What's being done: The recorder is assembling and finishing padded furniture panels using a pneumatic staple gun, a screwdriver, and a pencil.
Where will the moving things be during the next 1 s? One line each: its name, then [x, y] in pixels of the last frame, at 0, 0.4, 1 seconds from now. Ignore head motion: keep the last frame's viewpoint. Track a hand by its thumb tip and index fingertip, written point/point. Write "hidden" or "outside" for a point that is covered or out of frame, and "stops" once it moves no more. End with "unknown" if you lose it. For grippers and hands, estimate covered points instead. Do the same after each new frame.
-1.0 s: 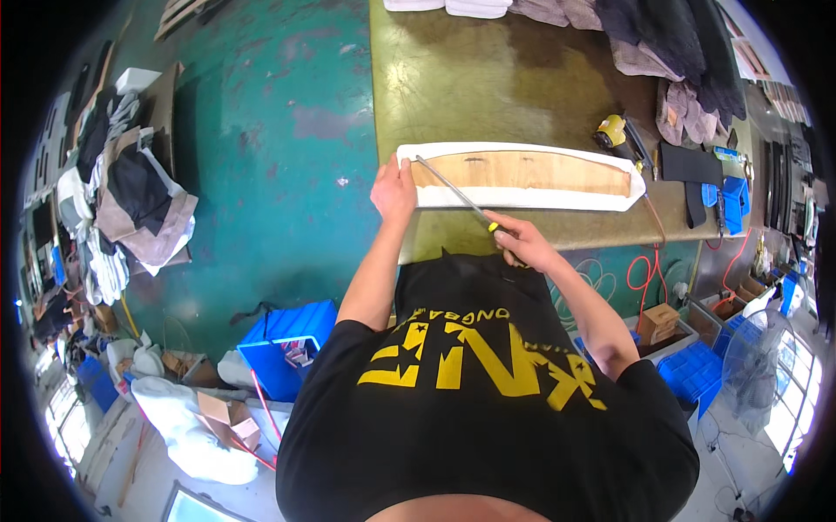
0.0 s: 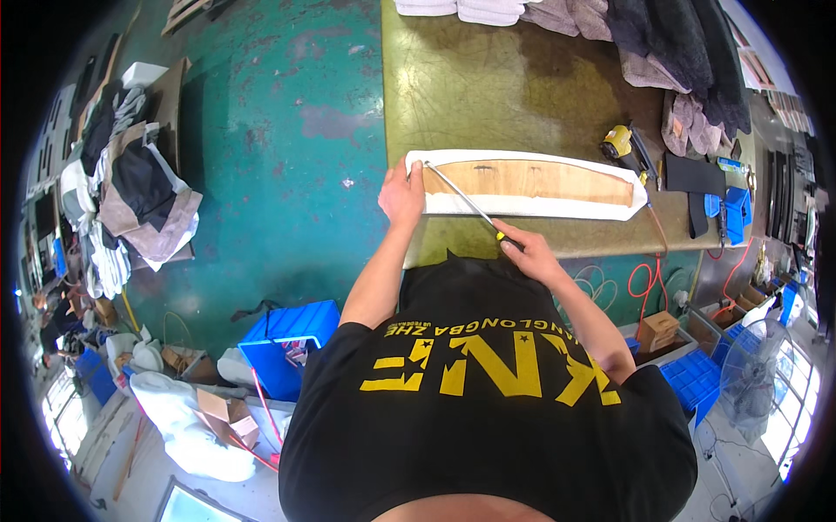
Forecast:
right hand: [505, 246]/[495, 221] [507, 230]/[505, 218] [500, 216]/[486, 241]

